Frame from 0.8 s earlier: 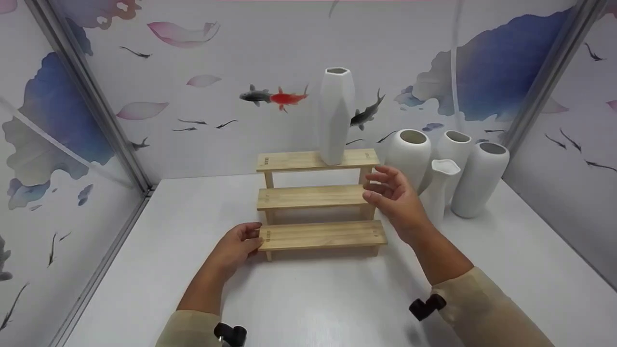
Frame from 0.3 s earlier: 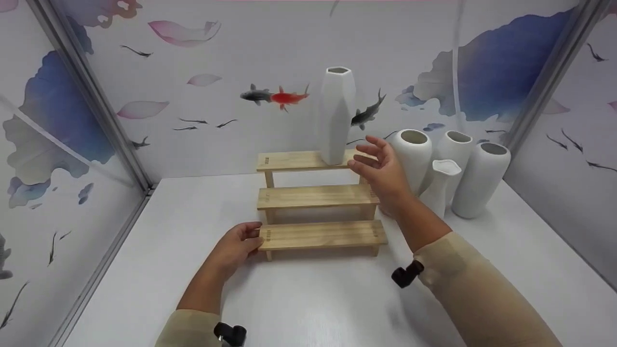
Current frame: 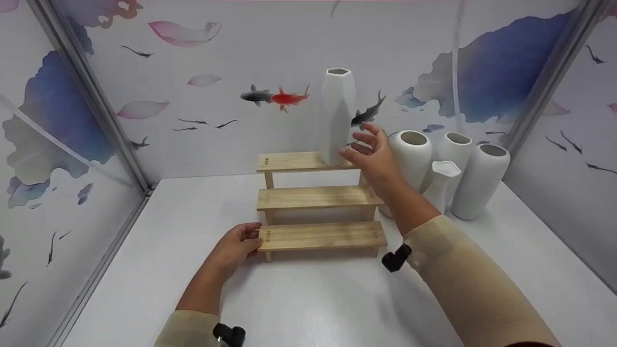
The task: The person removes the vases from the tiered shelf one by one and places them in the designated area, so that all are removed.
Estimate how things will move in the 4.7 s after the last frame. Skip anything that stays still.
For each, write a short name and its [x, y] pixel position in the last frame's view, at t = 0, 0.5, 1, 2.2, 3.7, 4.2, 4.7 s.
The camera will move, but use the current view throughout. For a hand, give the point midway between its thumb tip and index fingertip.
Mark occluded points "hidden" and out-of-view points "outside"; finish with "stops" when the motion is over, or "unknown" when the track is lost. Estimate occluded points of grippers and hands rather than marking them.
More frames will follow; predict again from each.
white faceted ceramic vase: [335, 117] [336, 117] [337, 118] [353, 174] [430, 202] [466, 210] [482, 206]
right hand: [356, 138] [344, 129] [343, 129] [357, 184] [431, 211] [466, 220] [480, 214]

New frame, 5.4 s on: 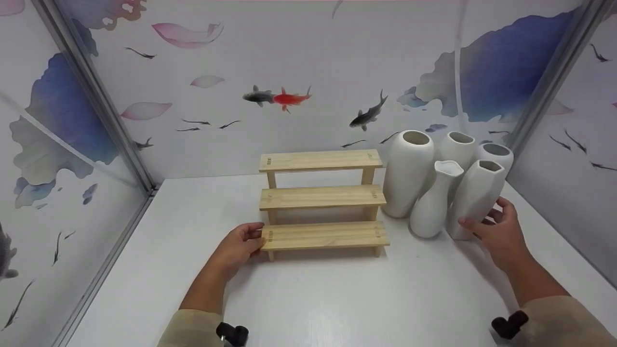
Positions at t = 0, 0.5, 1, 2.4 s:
right hand: [476, 208] [476, 207] [481, 216] [424, 209]

